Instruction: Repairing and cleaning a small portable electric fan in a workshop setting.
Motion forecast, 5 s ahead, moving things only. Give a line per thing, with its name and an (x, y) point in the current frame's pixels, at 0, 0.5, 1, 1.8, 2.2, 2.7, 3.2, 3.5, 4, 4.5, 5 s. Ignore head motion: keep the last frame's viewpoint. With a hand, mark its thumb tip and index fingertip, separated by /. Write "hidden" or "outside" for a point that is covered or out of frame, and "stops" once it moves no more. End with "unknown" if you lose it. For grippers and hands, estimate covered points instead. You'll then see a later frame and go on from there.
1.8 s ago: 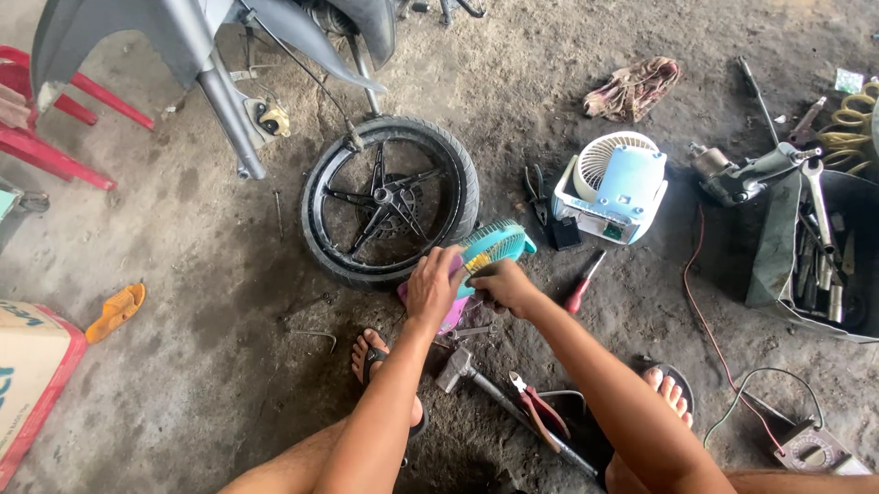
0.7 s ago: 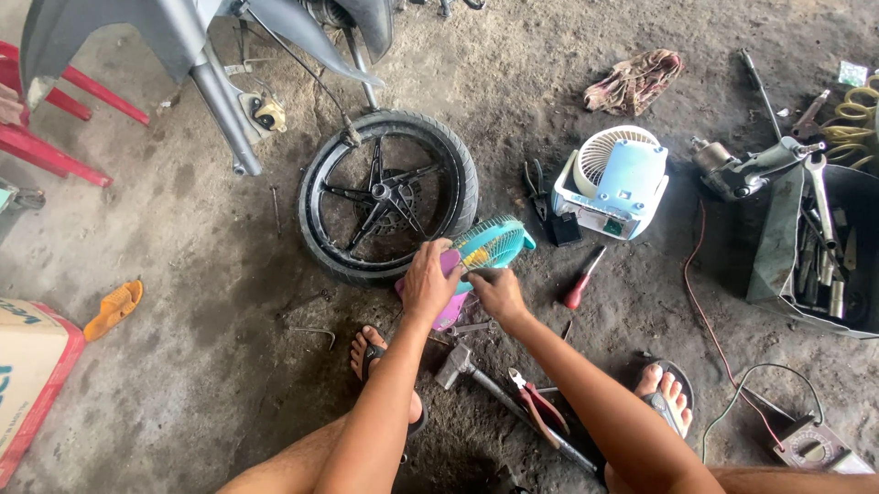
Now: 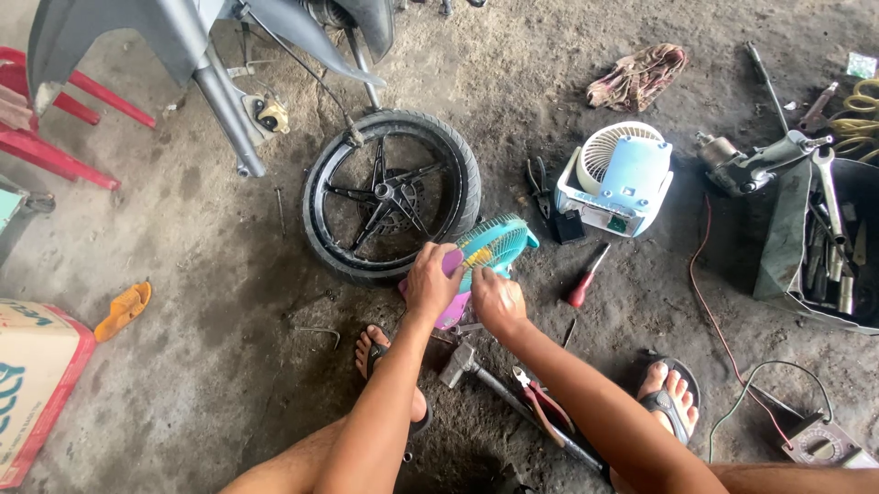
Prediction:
left hand: (462, 271)/(455, 250) (464, 266)/(469, 263) stops

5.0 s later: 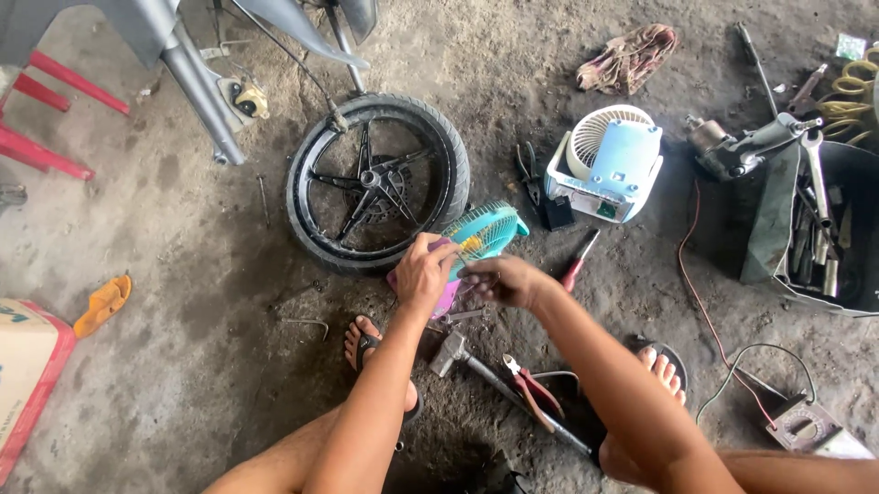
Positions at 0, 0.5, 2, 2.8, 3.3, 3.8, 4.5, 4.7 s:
left hand: (452, 256)/(458, 252) (453, 257)/(457, 255) (453, 256)/(457, 252) (453, 258)/(443, 238) (453, 259)/(444, 237) (451, 258)/(455, 246) (448, 257)/(447, 236) (447, 260)/(439, 228)
right hand: (467, 263)/(465, 272) (464, 273)/(469, 275) (462, 267)/(468, 270) (465, 275)/(471, 272) (464, 277)/(468, 273) (462, 274)/(469, 270) (466, 273)/(465, 268) (462, 259)/(464, 254)

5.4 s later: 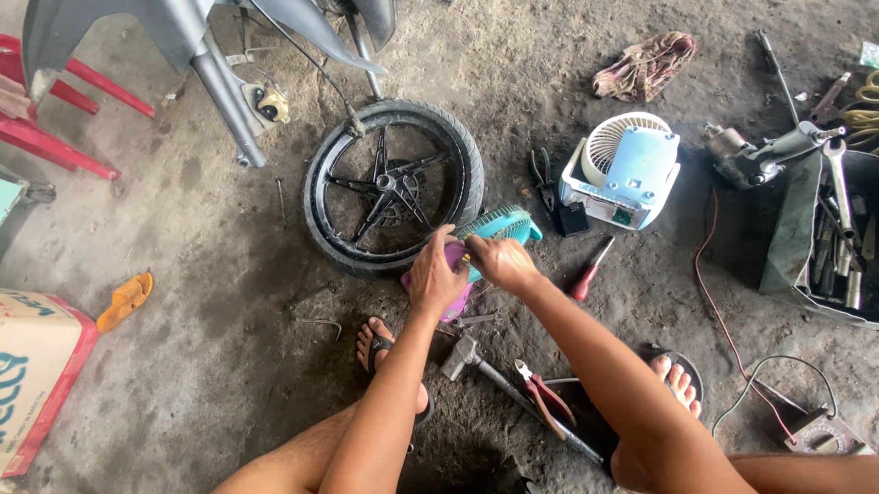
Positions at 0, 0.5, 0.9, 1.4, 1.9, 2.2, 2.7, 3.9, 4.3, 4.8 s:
teal and purple portable fan: (470, 254) (470, 255) (471, 257) (472, 269) (476, 283) (485, 284) (489, 265) stops
small black-handled screwdriver: (468, 250) (470, 249) (532, 243) (546, 258) (493, 275) (483, 288) stops
left hand: (461, 265)/(453, 226) (459, 266)/(452, 227) (460, 267)/(455, 231) (460, 308)/(423, 264) (446, 304)/(420, 266) (462, 305)/(438, 268) (468, 290)/(449, 256) (471, 300)/(458, 256) stops
right hand: (466, 255)/(475, 251) (472, 257)/(477, 250) (510, 245)/(516, 242) (536, 257)/(536, 254) (494, 285)/(488, 284) (477, 293)/(472, 286) (480, 291)/(473, 283) (480, 282)/(477, 278) (484, 280)/(484, 279) (473, 287)/(473, 281)

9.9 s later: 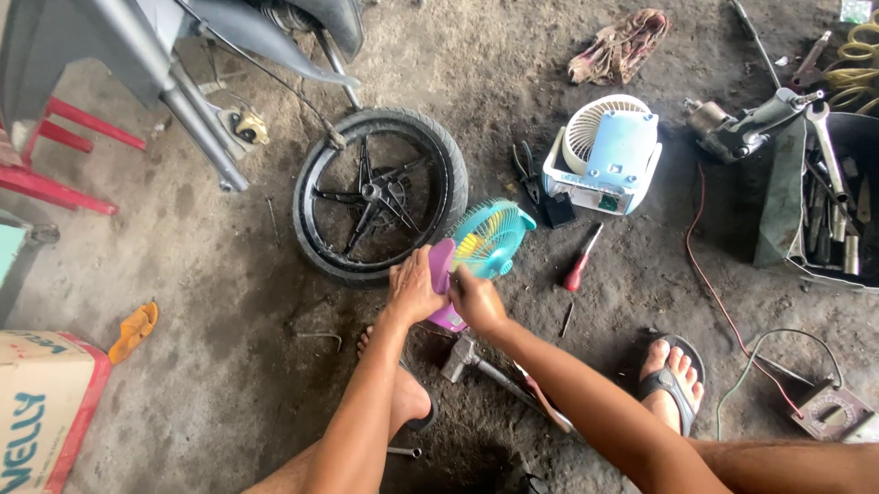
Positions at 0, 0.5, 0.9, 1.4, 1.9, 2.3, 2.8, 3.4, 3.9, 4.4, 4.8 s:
teal and purple portable fan: (467, 258) (463, 258) (461, 258) (459, 260) (462, 254) (464, 257) (460, 261) (441, 288) (444, 280) (447, 281) (440, 279)
small black-handled screwdriver: (462, 279) (460, 279) (460, 278) (459, 278) hidden hidden hidden (476, 237) (481, 249) (481, 250) (484, 238)
left hand: (447, 295)/(432, 250) (446, 295)/(429, 250) (445, 295)/(429, 248) (446, 293)/(427, 249) (446, 294)/(427, 247) (440, 289)/(428, 248) (448, 317)/(397, 258) (442, 284)/(406, 228) (442, 304)/(400, 237) (456, 315)/(406, 252) (445, 297)/(405, 255)
right hand: (447, 286)/(452, 281) (453, 296)/(453, 277) (457, 288)/(450, 279) (450, 287)/(449, 271) (453, 279)/(450, 277) (456, 282)/(451, 280) (460, 276)/(457, 275) (466, 253)/(466, 250) (471, 255)/(471, 249) (474, 257)/(474, 249) (475, 247)/(476, 241)

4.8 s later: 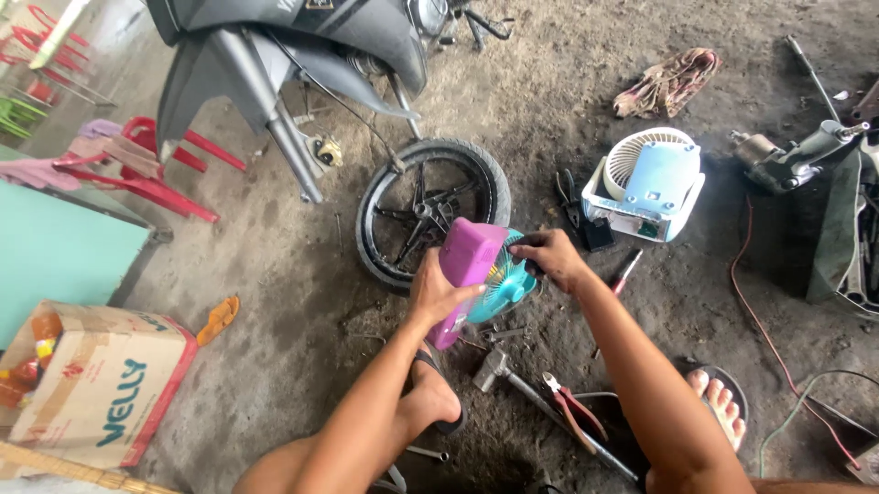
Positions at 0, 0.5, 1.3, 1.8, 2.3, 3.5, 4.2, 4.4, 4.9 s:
teal and purple portable fan: (481, 274) (473, 226) (459, 243) (456, 253) (442, 249) (432, 241) (439, 243) stops
small black-handled screwdriver: (522, 243) (536, 239) (507, 234) (486, 263) (472, 271) (470, 271) (487, 273) (470, 275) (470, 272)
left hand: (484, 289)/(452, 254) (482, 279)/(444, 214) (473, 282)/(431, 218) (461, 263)/(425, 213) (455, 272)/(419, 210) (444, 266)/(402, 204) (451, 273)/(409, 210) stops
right hand: (514, 249)/(515, 246) (523, 217)/(516, 212) (508, 220)/(505, 220) (478, 275)/(476, 267) (462, 287)/(461, 275) (465, 275)/(478, 269) (456, 271)/(457, 277) (471, 275)/(459, 266) (466, 273)/(463, 268)

